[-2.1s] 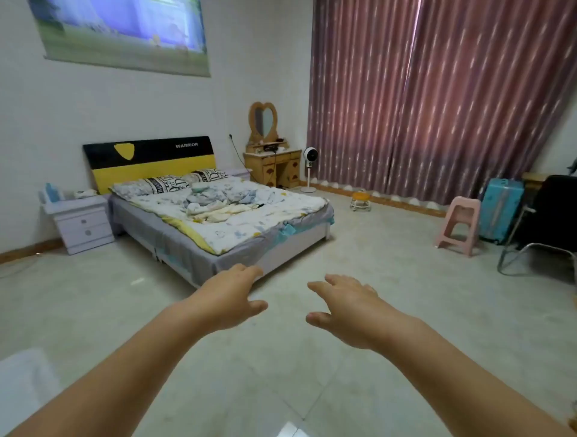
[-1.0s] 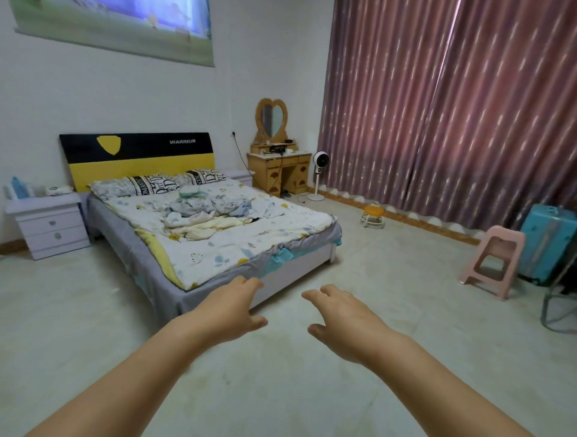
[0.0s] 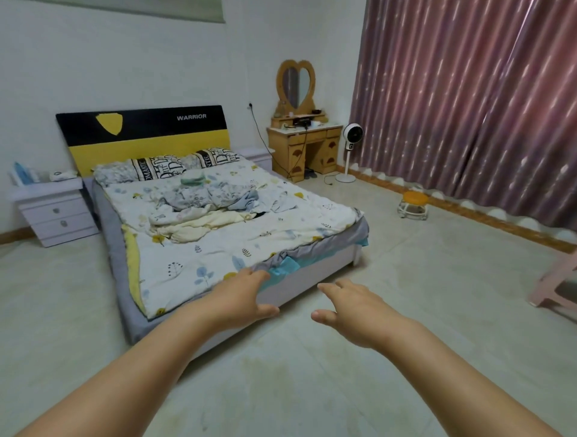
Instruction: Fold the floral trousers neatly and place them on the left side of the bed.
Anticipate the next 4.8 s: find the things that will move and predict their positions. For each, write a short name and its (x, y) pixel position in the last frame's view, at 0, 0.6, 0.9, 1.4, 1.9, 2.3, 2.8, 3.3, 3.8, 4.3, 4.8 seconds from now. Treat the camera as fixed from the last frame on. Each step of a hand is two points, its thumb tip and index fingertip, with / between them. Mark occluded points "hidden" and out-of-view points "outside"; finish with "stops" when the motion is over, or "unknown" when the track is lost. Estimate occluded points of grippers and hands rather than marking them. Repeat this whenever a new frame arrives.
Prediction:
left hand: (281, 306)/(274, 272) (280, 218)/(271, 203) (292, 201)/(284, 189) (300, 184)/(290, 176) (270, 173)/(262, 168) (257, 166)/(249, 165) (240, 166)/(232, 164) (217, 177)/(212, 177) (208, 188)/(203, 188) (203, 197)/(203, 198) (197, 190)/(199, 189)
right hand: (308, 308)/(317, 282) (298, 218)/(298, 208) (309, 197)/(309, 194) (312, 180)/(307, 174) (284, 169)/(281, 167) (270, 162)/(267, 161) (253, 162)/(250, 163) (235, 174)/(235, 175) (224, 188)/(224, 183) (225, 197)/(223, 196) (242, 189)/(236, 185)

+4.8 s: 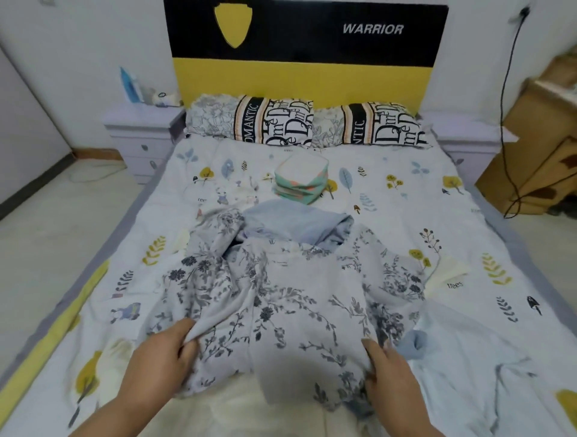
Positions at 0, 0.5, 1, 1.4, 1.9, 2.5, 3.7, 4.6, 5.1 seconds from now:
left hand: (194, 335)/(200, 336) (221, 374)/(219, 380) (259, 307)/(244, 303) (204, 262)/(261, 266) (206, 273)/(217, 249) unknown
right hand: (369, 370)/(357, 330) (341, 397)/(352, 351) (295, 362)/(282, 366) (289, 406)/(276, 407) outside (75, 399)/outside unknown

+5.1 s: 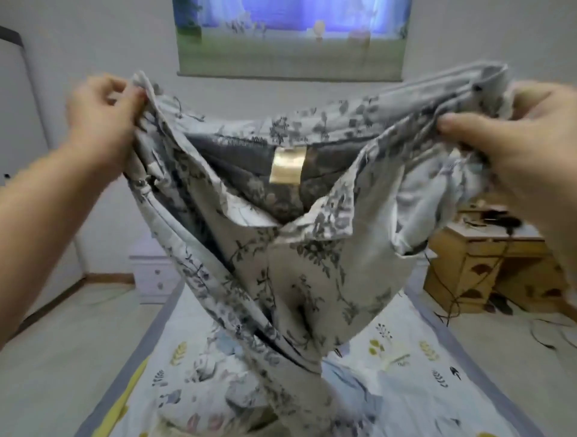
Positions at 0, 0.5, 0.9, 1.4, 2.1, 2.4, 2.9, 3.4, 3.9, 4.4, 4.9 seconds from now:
left hand: (141, 69)/(142, 85) (246, 156)/(242, 173) (328, 343)/(328, 348) (452, 354)/(452, 355) (447, 404)/(450, 406) (468, 435)/(474, 425) outside outside (464, 418)/(462, 406) outside outside
right hand: (425, 134)/(424, 131) (462, 189)/(459, 190) outside outside outside outside outside outside outside outside outside

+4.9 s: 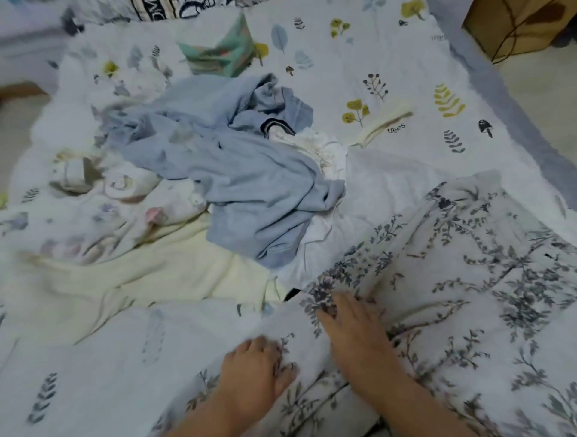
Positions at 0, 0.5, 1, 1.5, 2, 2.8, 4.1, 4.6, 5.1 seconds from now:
left hand: (299, 365)/(279, 344) (220, 354)/(218, 359) (113, 327)/(100, 323) (163, 433)/(169, 386) (36, 335)/(7, 349) (42, 410)/(24, 409) outside outside outside
right hand: (350, 367)/(327, 329) (292, 302)/(286, 306) (262, 229)/(267, 231) (253, 327)/(236, 287) (210, 300)/(204, 263) (177, 377)/(173, 336) outside (268, 427)/(256, 423) (246, 414)/(253, 434)

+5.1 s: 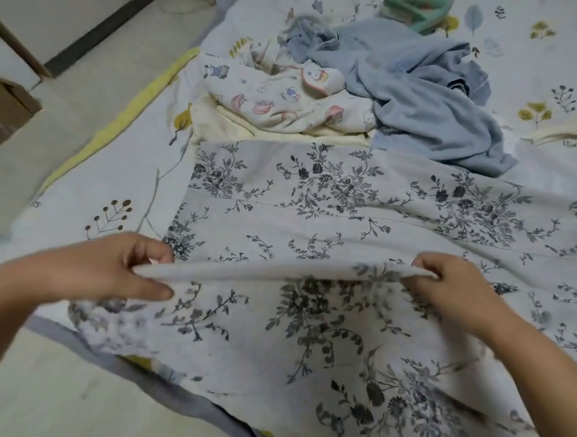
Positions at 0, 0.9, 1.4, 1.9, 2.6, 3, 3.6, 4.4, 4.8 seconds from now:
left hand: (171, 300)/(153, 289) (182, 279)/(169, 283) (202, 289)/(203, 265) (300, 287)/(303, 269) (529, 424)/(548, 395) (523, 403)/(531, 365) (465, 260)/(479, 266) (473, 183)/(451, 182) (471, 184)/(468, 181)
right hand: (401, 277)/(411, 289) (296, 382)/(294, 350) (307, 308)/(322, 275) (392, 344)/(387, 312) outside outside outside outside outside

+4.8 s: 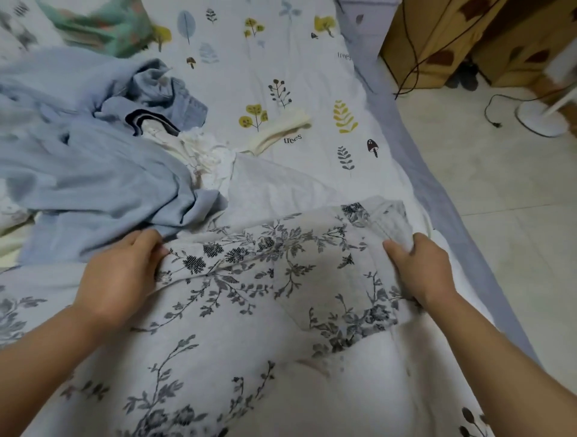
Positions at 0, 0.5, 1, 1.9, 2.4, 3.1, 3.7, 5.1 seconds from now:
left hand: (160, 251)/(153, 250) (252, 274)/(237, 264) (219, 263)/(210, 266) (202, 351)/(201, 330) outside outside outside outside
right hand: (385, 237)/(402, 250) (474, 302)/(499, 314) (345, 274)/(351, 258) (299, 321)/(302, 291) outside/(147, 410) outside outside/(19, 276) outside

